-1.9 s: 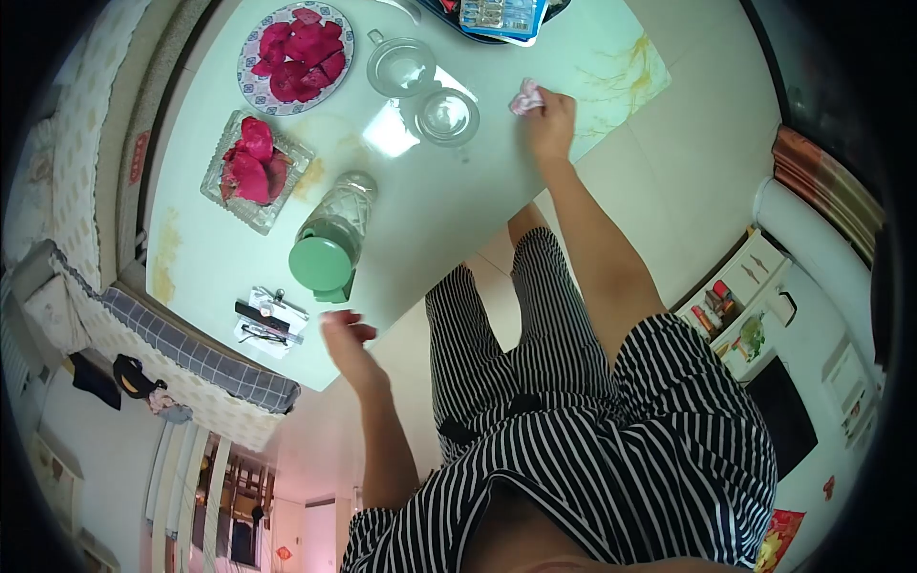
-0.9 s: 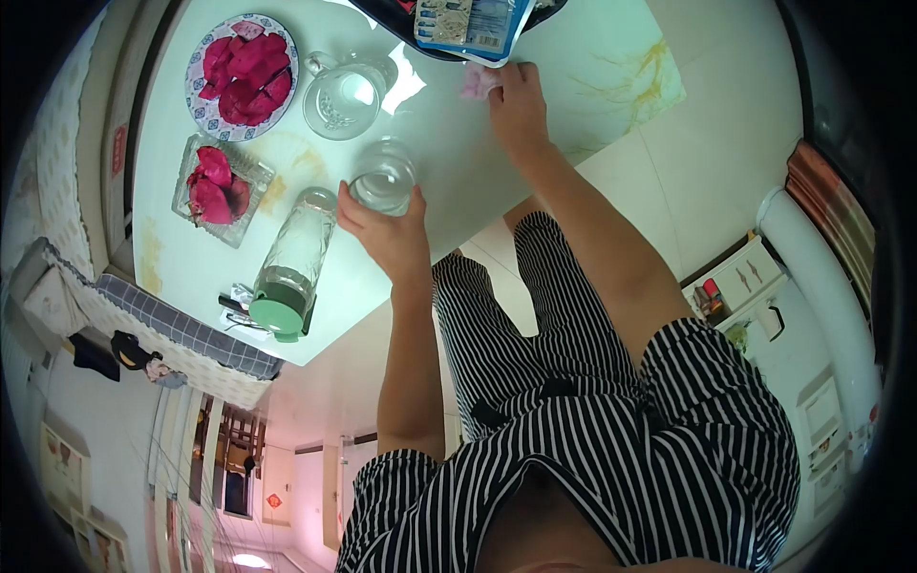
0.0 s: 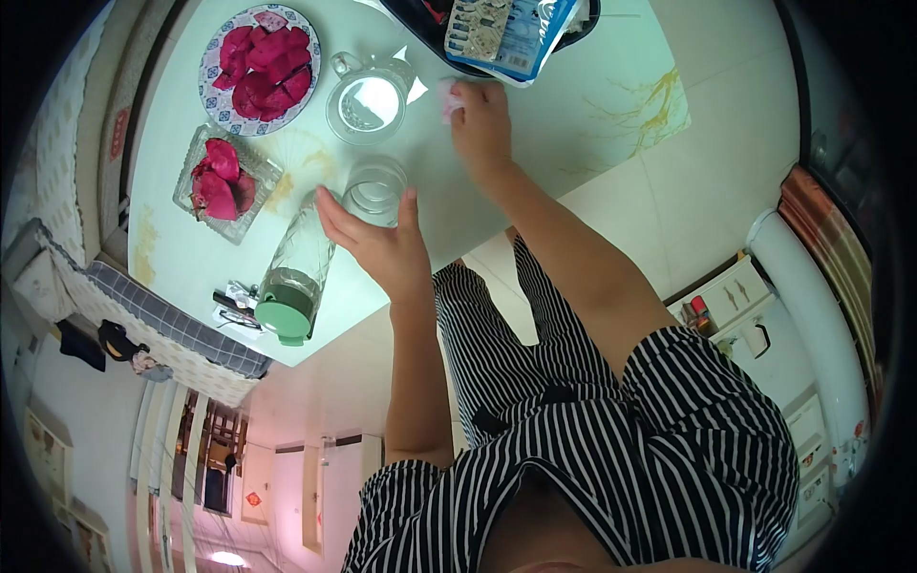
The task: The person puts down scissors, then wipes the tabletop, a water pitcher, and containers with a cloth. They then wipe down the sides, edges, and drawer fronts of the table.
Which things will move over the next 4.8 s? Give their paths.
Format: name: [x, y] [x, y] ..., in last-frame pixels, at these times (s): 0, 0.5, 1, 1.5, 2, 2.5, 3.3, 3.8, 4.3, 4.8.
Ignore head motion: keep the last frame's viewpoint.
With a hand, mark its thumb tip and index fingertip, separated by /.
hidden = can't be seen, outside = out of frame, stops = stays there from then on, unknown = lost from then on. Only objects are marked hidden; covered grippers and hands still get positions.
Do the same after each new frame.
pink cloth: [450, 100] [437, 87] [443, 137] [547, 117] [588, 55] [588, 68] [562, 9] [620, 56] [601, 101] hidden
tall patterned glass mug: [367, 105] [354, 118] [315, 156] stops
dark blue basket of packets and tools: [499, 32] [499, 32] [499, 32] outside [526, 21] [535, 26] [509, 74] [484, 80] [502, 68] [524, 48]
silver pill blister pack: [477, 29] [477, 29] [477, 29] [471, 24] [493, 57] [492, 64] [453, 105] [453, 113] [461, 107] [474, 106]
left hand: [417, 189]/[322, 191] [391, 125]/[302, 109] [350, 153]/[263, 162] [444, 34]/[425, 9] [483, 79]/[470, 47] [488, 85]/[468, 48] [447, 95]/[437, 75] [443, 95]/[430, 80] [450, 88]/[437, 75] [451, 89]/[438, 72]
right hand: [462, 108]/[456, 89] [443, 91]/[439, 73] [457, 141]/[450, 137] [552, 124]/[552, 110] [579, 59]/[585, 49] [587, 67]/[592, 56] [572, 17]/[561, 4] [617, 66]/[619, 54] [603, 97]/[599, 85] [587, 60]/[574, 52]

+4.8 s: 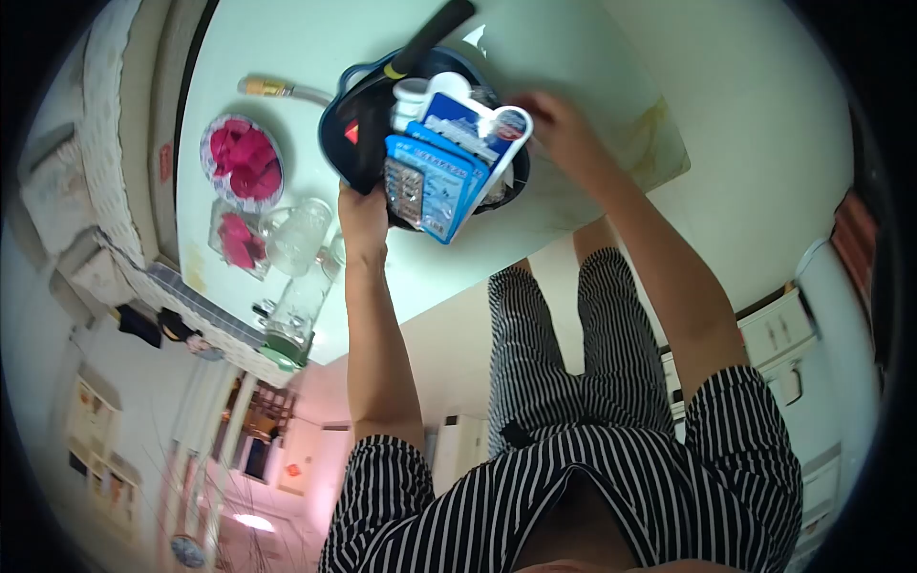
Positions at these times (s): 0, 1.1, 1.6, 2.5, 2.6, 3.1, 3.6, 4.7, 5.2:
pink cloth: hidden [312, 174] [379, 172] [285, 200] [283, 188] [297, 171] [297, 103] [387, 85] [457, 66]
dark blue basket of packets and tools: [424, 140] [315, 272] [315, 272] [315, 272] [315, 272] [358, 213] [403, 156] [449, 153] [461, 154]
silver pill blister pack: [405, 192] [347, 179] [345, 171] [401, 168] [401, 168] [401, 168] [401, 168] [459, 202] [455, 208]
left hand: [384, 177]/[376, 158] [364, 202]/[354, 194] [354, 174]/[318, 177] [417, 224]/[413, 206] [416, 226]/[411, 207] [391, 198]/[370, 197] [384, 185]/[374, 173] [406, 206]/[416, 189] [403, 203]/[420, 191]
right hand: [522, 120]/[506, 113] [311, 172]/[301, 167] [401, 181]/[377, 174] [285, 194]/[279, 193] [281, 182]/[277, 183] [307, 168]/[288, 174] [298, 99]/[300, 104] [390, 69]/[387, 76] [460, 63]/[447, 69]

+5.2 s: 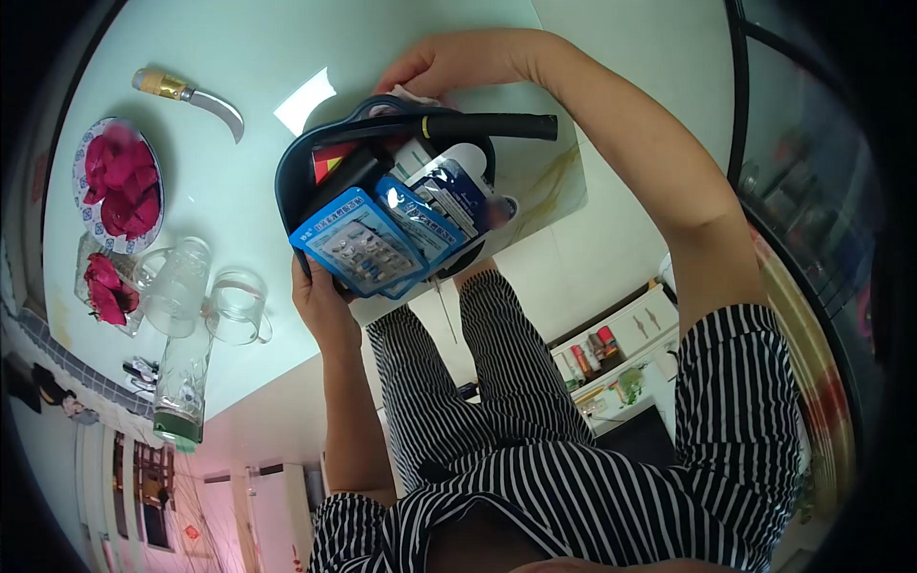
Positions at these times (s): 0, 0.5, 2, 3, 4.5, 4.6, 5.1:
pink cloth: [401, 97] hidden [290, 181] [328, 207] [398, 260] [365, 248] [298, 177]
dark blue basket of packets and tools: [387, 198] [402, 166] [446, 142] [414, 154] [517, 227] [502, 235] [475, 220]
silver pill blister pack: [364, 254] [376, 218] [474, 172] [439, 182] [550, 285] [535, 296] [493, 265]
left hand: [307, 249]/[322, 233] [325, 228]/[341, 214] [286, 194]/[289, 173] [333, 222]/[336, 205] [388, 267]/[412, 235] [349, 255]/[374, 217] [330, 198]/[324, 167]
right hand: [411, 95]/[385, 98] [480, 223]/[469, 202] [501, 193]/[495, 171] [479, 205]/[478, 182] [568, 280]/[571, 262] [560, 282]/[563, 264] [548, 265]/[542, 252]

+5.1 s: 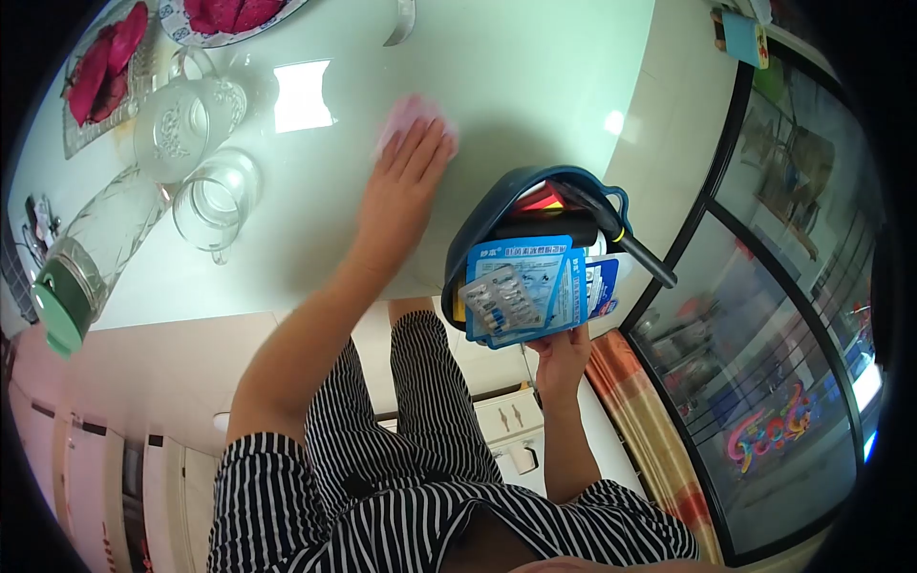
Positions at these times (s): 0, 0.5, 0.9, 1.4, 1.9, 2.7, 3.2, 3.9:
pink cloth: [415, 126] [424, 129] [427, 206] [428, 221] [356, 120] [351, 121] [354, 122] outside
dark blue basket of packets and tools: [533, 255] [576, 220] [577, 230] [584, 190] [518, 76] [528, 83] stops
silver pill blister pack: [500, 301] [542, 260] [560, 267] [560, 223] [474, 94] [479, 88] stops
curved knife with wooden handle: [403, 20] [403, 20] [403, 20] [403, 20] [403, 20] outside [583, 12] [582, 10]
left hand: [427, 165]/[450, 138] [418, 174]/[445, 141] [415, 238]/[447, 213] [419, 263]/[446, 232] [352, 143]/[367, 117] [356, 145]/[364, 119] [357, 146]/[366, 120] outside
right hand: [557, 315]/[556, 304] [586, 292]/[586, 277] [579, 299]/[580, 283] [594, 267]/[598, 249] [585, 158]/[577, 141] outside outside/[625, 15] [508, 278]/[510, 249]

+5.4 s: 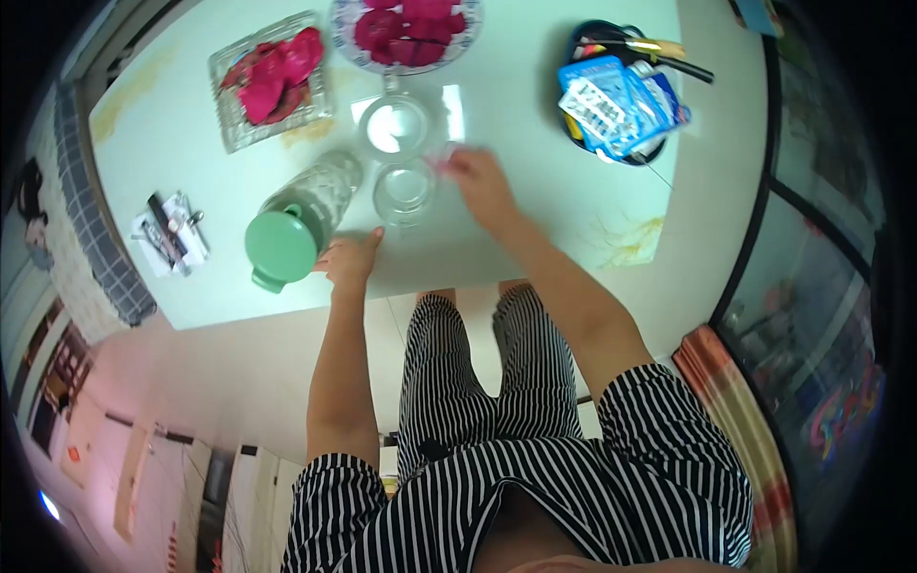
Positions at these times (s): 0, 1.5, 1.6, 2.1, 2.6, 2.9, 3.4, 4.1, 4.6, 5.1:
pink cloth: [446, 162] [463, 231] [536, 198] [473, 243] [226, 274] [364, 248] [240, 304] [249, 410] [224, 494] [198, 485]
left hand: [386, 231]/[315, 242] [375, 230]/[298, 239] [376, 228]/[300, 238] [365, 246]/[308, 244] [224, 307]/[192, 305] [236, 300]/[192, 297] [234, 302]/[190, 299] [238, 412]/[234, 398] [221, 495]/[214, 481] [192, 490]/[193, 478]
right hand: [454, 170]/[446, 164] [481, 234]/[471, 226] [542, 209]/[533, 205] [462, 260]/[467, 236] [251, 277]/[233, 273] [358, 259]/[352, 240] [243, 299]/[241, 299] [251, 405]/[243, 404] [225, 495]/[213, 494] [203, 489]/[197, 478]

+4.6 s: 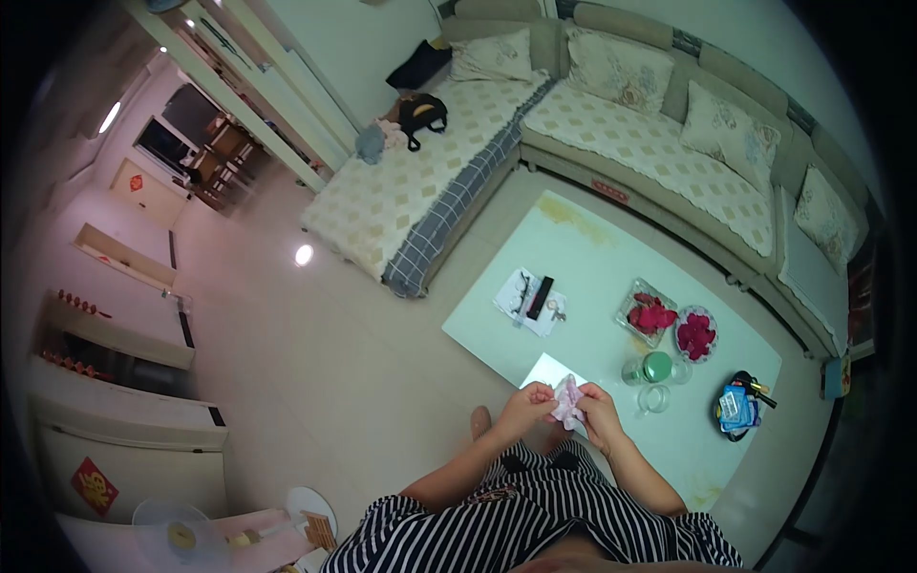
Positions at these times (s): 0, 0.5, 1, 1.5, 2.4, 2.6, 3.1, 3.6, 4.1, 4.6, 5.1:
pink cloth: [567, 403] [462, 388] [539, 390] [556, 364] [564, 229] [526, 236] [528, 328] [549, 355] [623, 442] [586, 426] [551, 410]
left hand: [555, 403]/[555, 395] [456, 383]/[464, 382] [469, 380]/[471, 383] [478, 296]/[466, 289] [477, 297]/[467, 289] [478, 298]/[467, 289] [480, 298]/[468, 290] [478, 296]/[468, 292] [491, 301]/[479, 286] [519, 339]/[523, 324] [528, 359]/[536, 348]
right hand: [571, 404]/[569, 395] [463, 394]/[465, 385] [541, 395]/[541, 392] [560, 376]/[559, 361] [561, 234]/[560, 229] [530, 244]/[527, 239] [525, 335]/[525, 334] [540, 367]/[542, 364] [623, 438]/[625, 437] [616, 458]/[620, 456] [549, 415]/[550, 414]

